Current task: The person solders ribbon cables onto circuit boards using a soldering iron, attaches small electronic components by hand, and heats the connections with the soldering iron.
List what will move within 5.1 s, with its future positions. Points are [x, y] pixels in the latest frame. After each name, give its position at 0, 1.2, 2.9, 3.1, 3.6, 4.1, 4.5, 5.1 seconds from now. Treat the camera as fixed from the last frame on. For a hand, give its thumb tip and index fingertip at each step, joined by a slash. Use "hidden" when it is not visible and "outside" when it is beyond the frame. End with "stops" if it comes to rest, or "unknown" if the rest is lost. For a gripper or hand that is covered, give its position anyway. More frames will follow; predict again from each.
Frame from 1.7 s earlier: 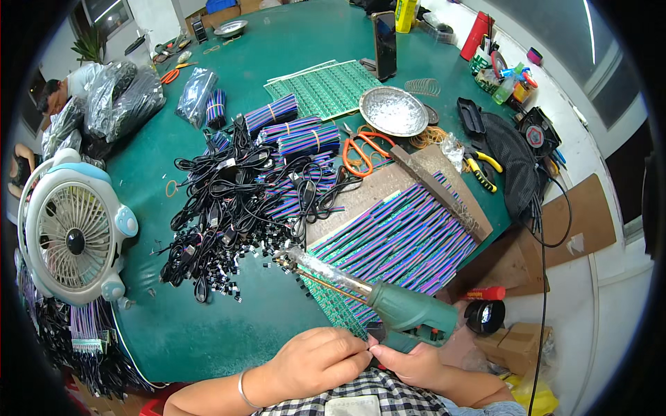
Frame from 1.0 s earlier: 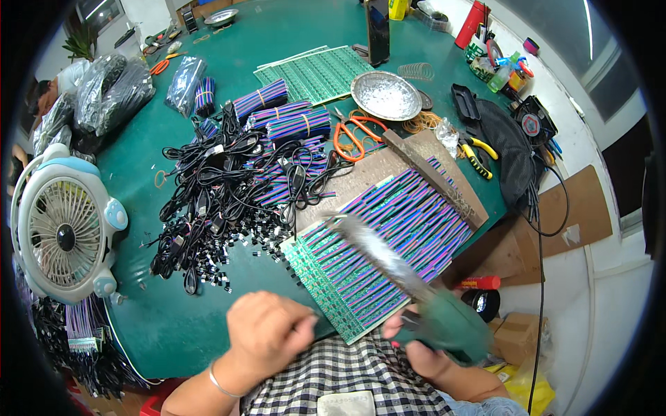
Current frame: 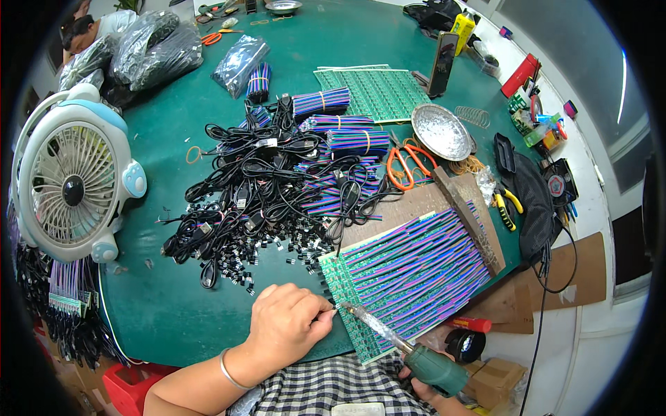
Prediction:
green soldering gun: [420, 360] [416, 365] [451, 341] [431, 352] [418, 367] [413, 367] [410, 368] [418, 371]
right hand: [405, 378]/[404, 364] [407, 374]/[404, 365] [435, 362]/[432, 334] [410, 369]/[417, 350] [405, 379]/[401, 366] [405, 386]/[407, 362] [395, 392]/[406, 365] [413, 372]/[398, 365]

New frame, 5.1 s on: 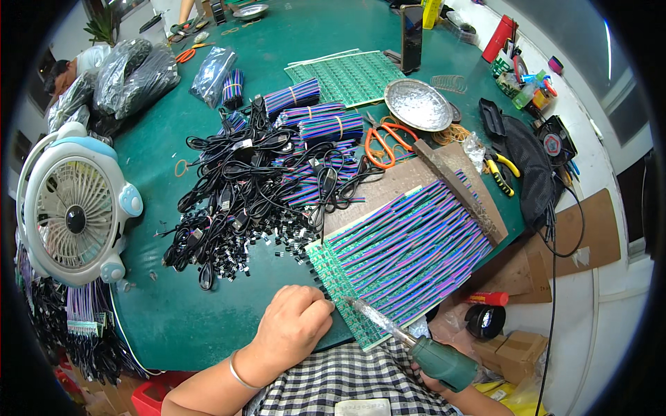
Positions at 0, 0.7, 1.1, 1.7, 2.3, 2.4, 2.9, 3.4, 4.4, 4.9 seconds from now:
green soldering gun: [429, 354] [420, 352] [479, 298] [522, 182] [480, 313] [480, 316] [471, 304] [391, 301] [443, 347] [433, 350]
small black electronic component: hidden hidden hidden hidden [255, 269] [255, 270] [309, 306] [372, 341] [338, 311] [340, 310]
left hand: [325, 315]/[329, 309] [324, 315]/[328, 309] [327, 314]/[331, 308] [320, 316]/[324, 306] [251, 275]/[244, 273] [251, 274]/[246, 272] [343, 336]/[340, 329] [365, 352]/[370, 346] [327, 314]/[324, 313] [328, 315]/[326, 315]
right hand: [423, 355]/[408, 349] [407, 377]/[414, 349] [453, 324]/[459, 308] [513, 217]/[512, 196] [457, 338]/[465, 309] [453, 344]/[461, 312] [456, 336]/[424, 328] [375, 345]/[366, 330] [437, 369]/[425, 343] [421, 370]/[420, 355]

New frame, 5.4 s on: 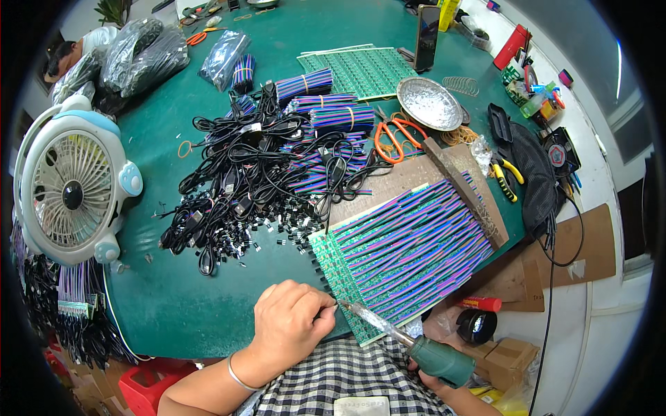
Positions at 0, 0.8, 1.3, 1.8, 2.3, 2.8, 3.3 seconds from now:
green soldering gun: [426, 353] [440, 349] [443, 343] [435, 353] [430, 351] [420, 306] [408, 302]
small black electronic component: hidden hidden [245, 267] [271, 284] [280, 291] [360, 337] [376, 342]
left hand: [327, 309]/[323, 307] [329, 310]/[329, 307] [237, 270]/[235, 265] [264, 287]/[263, 279] [275, 294]/[273, 286] [355, 338]/[350, 329] [363, 352]/[372, 343]
right hand: [414, 369]/[413, 362] [432, 365]/[427, 343] [435, 364]/[424, 340] [423, 372]/[423, 359] [418, 371]/[418, 356] [384, 341]/[379, 333] [375, 341]/[370, 334]

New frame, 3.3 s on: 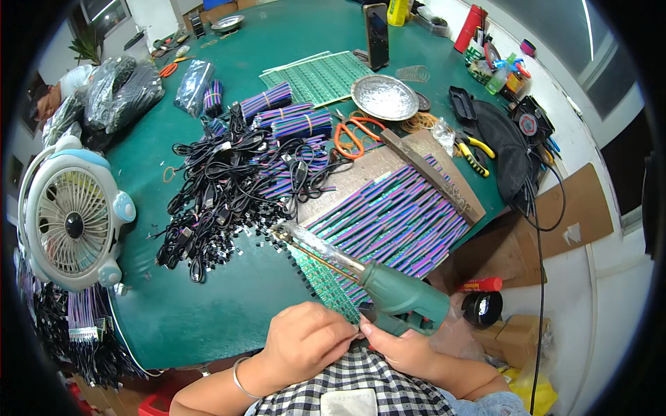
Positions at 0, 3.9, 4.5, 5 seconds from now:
green soldering gun: [386, 286] [441, 322] [450, 306] [441, 318]
small black electronic component: [359, 329] [322, 303] hidden hidden
left hand: [348, 339]/[352, 328] [312, 307]/[311, 306] [249, 273]/[252, 262] [290, 310]/[290, 304]
right hand: [359, 328]/[354, 322] [435, 347]/[425, 323] [445, 335]/[440, 308] [434, 342]/[423, 319]

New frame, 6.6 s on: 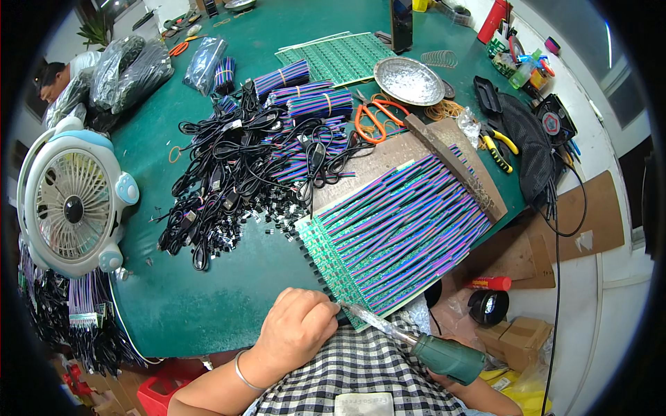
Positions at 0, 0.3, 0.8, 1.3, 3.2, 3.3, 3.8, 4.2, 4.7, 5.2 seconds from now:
green soldering gun: [432, 352] [437, 351] [436, 349] [438, 346] [462, 315] [460, 315] [442, 290] [383, 286] [386, 286] [457, 346]
small black electronic component: hidden hidden hidden hidden [252, 227] [247, 230] [339, 317] [362, 328] [363, 332] [339, 314]
right hand: [415, 374]/[428, 344] [419, 376]/[429, 346] [425, 371]/[430, 347] [424, 367]/[427, 347] [448, 343]/[448, 313] [445, 344]/[444, 314] [421, 325]/[402, 313] [364, 331]/[365, 318] [366, 334]/[360, 319] [442, 368]/[440, 352]

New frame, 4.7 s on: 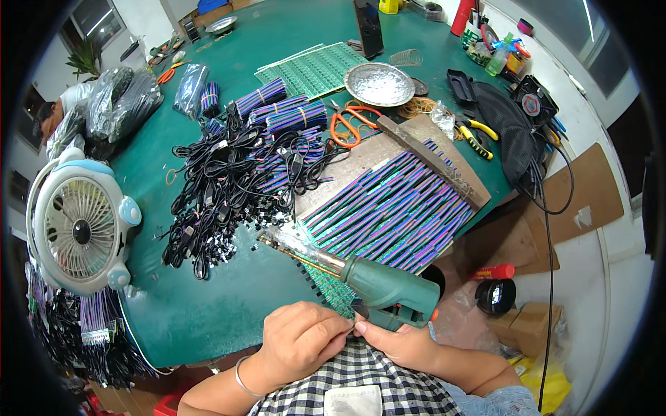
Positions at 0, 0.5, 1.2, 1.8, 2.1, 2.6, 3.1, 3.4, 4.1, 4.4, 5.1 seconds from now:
green soldering gun: [373, 281] [455, 335] [435, 339] [436, 343] [443, 342] [438, 339] [435, 339] [457, 316] [469, 295] [481, 283] [420, 288]
small black electronic component: [354, 326] [331, 311] [334, 309] [335, 308] [335, 309] [334, 309] [333, 310] [332, 311] hidden hidden hidden
left hand: [343, 332]/[346, 323] [323, 315]/[321, 313] stops
right hand: [357, 328]/[350, 314] [442, 359]/[439, 344] [426, 359]/[426, 345] [425, 362]/[424, 348] [429, 361]/[430, 347] [429, 359]/[429, 344] [427, 359]/[427, 343] [444, 342]/[436, 324] [460, 325]/[458, 293] [472, 313]/[459, 284] [384, 330]/[384, 318]

